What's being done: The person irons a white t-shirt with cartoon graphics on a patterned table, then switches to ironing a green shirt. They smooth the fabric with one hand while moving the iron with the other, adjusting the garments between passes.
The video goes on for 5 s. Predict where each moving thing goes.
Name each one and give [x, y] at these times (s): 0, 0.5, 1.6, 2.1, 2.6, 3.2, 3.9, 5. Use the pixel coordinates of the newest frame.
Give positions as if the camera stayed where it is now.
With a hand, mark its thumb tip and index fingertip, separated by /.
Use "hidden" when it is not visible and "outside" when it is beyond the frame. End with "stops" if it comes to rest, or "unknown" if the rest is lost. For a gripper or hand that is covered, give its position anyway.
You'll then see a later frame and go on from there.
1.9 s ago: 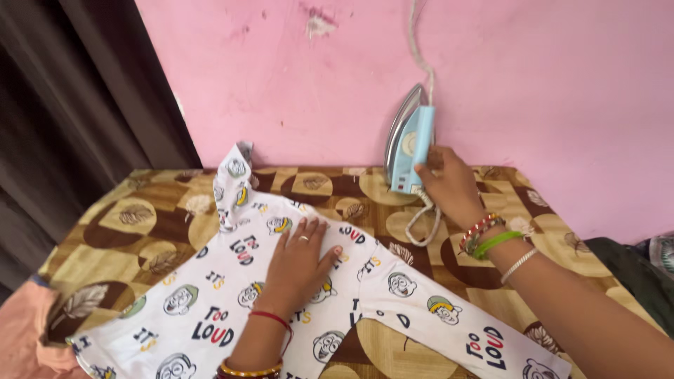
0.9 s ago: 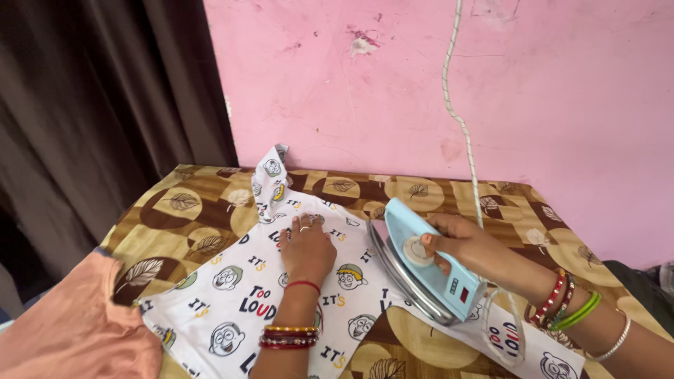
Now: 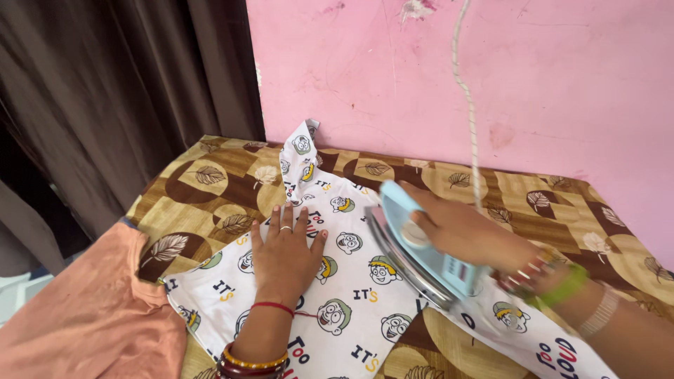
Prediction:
light blue clothes iron: [423, 248] [360, 208] [366, 226] [335, 205] [349, 235] [348, 273] [297, 259] [243, 296]
left hand: [322, 233]/[303, 206] [317, 233]/[297, 207] [310, 230]/[290, 206] [304, 229]/[286, 206] [296, 230]/[279, 206] [275, 238]/[260, 215] [218, 284]/[199, 254] [129, 303]/[116, 268]
right hand: [409, 213]/[398, 175] [353, 177]/[351, 144] [363, 196]/[358, 163] [325, 172]/[325, 142] [337, 208]/[327, 170] [332, 240]/[319, 199] [281, 233]/[274, 195] [220, 267]/[209, 219]

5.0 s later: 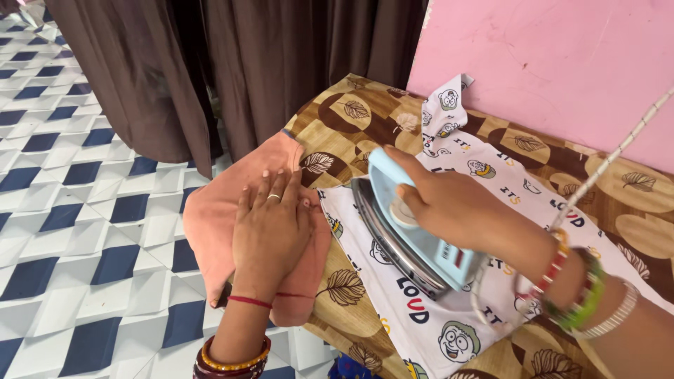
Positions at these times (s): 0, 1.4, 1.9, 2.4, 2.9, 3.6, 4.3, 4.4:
light blue clothes iron: [413, 226] [376, 233] [401, 259] [398, 249] [401, 261] [390, 311] [459, 343] [435, 361]
left hand: [304, 203]/[294, 171] [297, 207]/[287, 174] [294, 205]/[284, 170] [290, 205]/[284, 172] [286, 207]/[284, 175] [321, 215]/[279, 175] [346, 228]/[308, 170] [370, 235]/[345, 181]
right hand: [402, 192]/[393, 145] [360, 196]/[346, 150] [388, 228]/[365, 179] [396, 225]/[366, 173] [389, 249]/[358, 202] [388, 292]/[389, 270] [457, 322]/[456, 299] [439, 330]/[444, 310]

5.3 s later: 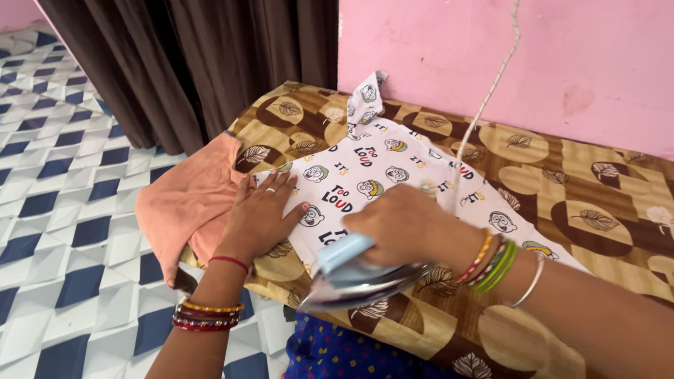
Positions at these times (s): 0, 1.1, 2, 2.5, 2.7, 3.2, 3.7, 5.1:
light blue clothes iron: [360, 274] [420, 179] [565, 204] [578, 220] [644, 249] outside outside [589, 240]
white cartoon-print shirt: [369, 196] [369, 196] [369, 196] [369, 196] [369, 196] [369, 196] [425, 196] [433, 186]
left hand: [305, 206]/[292, 176] [310, 186]/[305, 164] [451, 179]/[437, 156] [452, 183]/[441, 158] [459, 187]/[451, 161] [557, 255]/[554, 224] outside [472, 190]/[473, 168]
right hand: [361, 253]/[364, 235] [431, 159]/[435, 147] [556, 170]/[560, 147] [574, 189]/[573, 162] [633, 209]/[632, 175] outside outside [574, 208]/[547, 155]

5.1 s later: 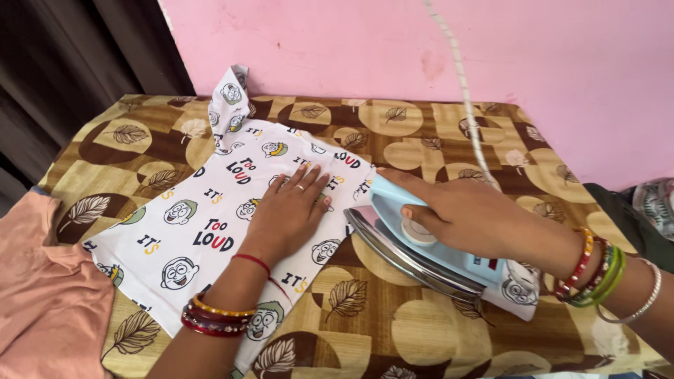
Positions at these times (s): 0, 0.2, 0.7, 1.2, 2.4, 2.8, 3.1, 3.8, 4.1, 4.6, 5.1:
light blue clothes iron: [423, 240] [389, 226] [466, 261] [393, 219] [539, 286] [519, 256] [510, 281] [479, 268] [421, 225] [458, 222] [507, 242]
left hand: [326, 201]/[325, 175] [315, 188]/[308, 163] [320, 201]/[316, 178] [315, 198]/[314, 177] [389, 202]/[380, 171] [387, 202]/[377, 173] [367, 195]/[367, 172] [337, 188]/[333, 166] stops
right hand: [402, 211]/[371, 157] [371, 202]/[355, 160] [449, 233]/[433, 187] [379, 191]/[369, 148] [528, 244]/[522, 185] [503, 212]/[502, 162] [505, 253]/[476, 199] [460, 236]/[443, 183] [411, 193]/[403, 156] [450, 187]/[451, 146] [486, 200]/[486, 188]

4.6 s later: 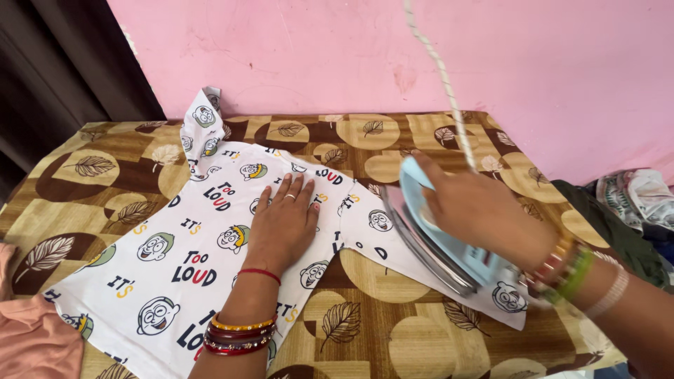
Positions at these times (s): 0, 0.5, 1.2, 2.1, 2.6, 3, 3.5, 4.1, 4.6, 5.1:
light blue clothes iron: [437, 232] [487, 248] [373, 97] [348, 95] stops
white cartoon-print shirt: [226, 258] [226, 258] [226, 258] [226, 258] [226, 258] [208, 262] [280, 291] [315, 331] [334, 284] [333, 283]
left hand: [314, 206]/[309, 179] [314, 207]/[307, 178] [280, 186]/[271, 165] [259, 203]/[255, 183] [179, 220]/[171, 198] [125, 233]/[135, 211] [191, 322]/[212, 294] [252, 286]/[253, 260] [204, 203]/[196, 189] [204, 183]/[191, 175]
right hand: [427, 199]/[425, 156] [463, 209]/[462, 196] [377, 90]/[395, 71] [324, 130]/[335, 102] [273, 185]/[279, 162] [288, 170]/[288, 155] [385, 226]/[382, 218] [325, 259]/[313, 235] [256, 242]/[255, 208] [233, 223]/[231, 190]

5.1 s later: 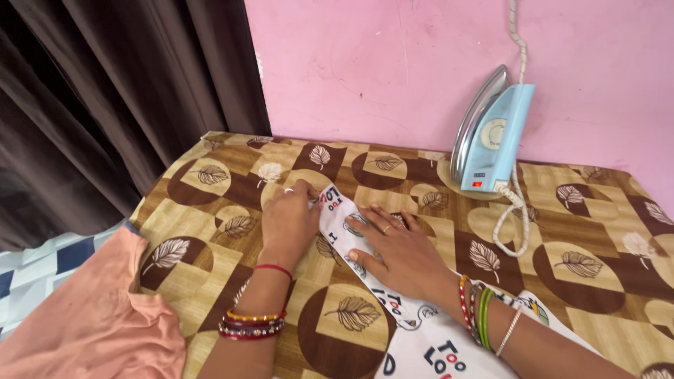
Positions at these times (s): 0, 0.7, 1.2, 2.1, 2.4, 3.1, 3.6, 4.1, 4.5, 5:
light blue clothes iron: [491, 135] [491, 135] [491, 135] [491, 135] [491, 135] [499, 205] [445, 290] [338, 226] [387, 272] [322, 218]
white cartoon-print shirt: [448, 342] [464, 347] [470, 353] [478, 346] stops
left hand: [320, 206]/[310, 197] [345, 218]/[340, 208] [343, 207]/[333, 181] [362, 223]/[340, 185] [367, 222]/[349, 185] [330, 218]/[325, 193] [295, 211]/[294, 190] [261, 209]/[258, 192] [263, 208]/[259, 191] [245, 202]/[221, 171]
right hand: [353, 255]/[350, 218] [418, 245]/[413, 225] [407, 293]/[384, 274] [439, 227]/[444, 194] [506, 150]/[543, 123] [504, 170]/[500, 183] [417, 251]/[434, 259] [313, 196]/[331, 194] [359, 241]/[376, 232] [294, 189]/[315, 189]

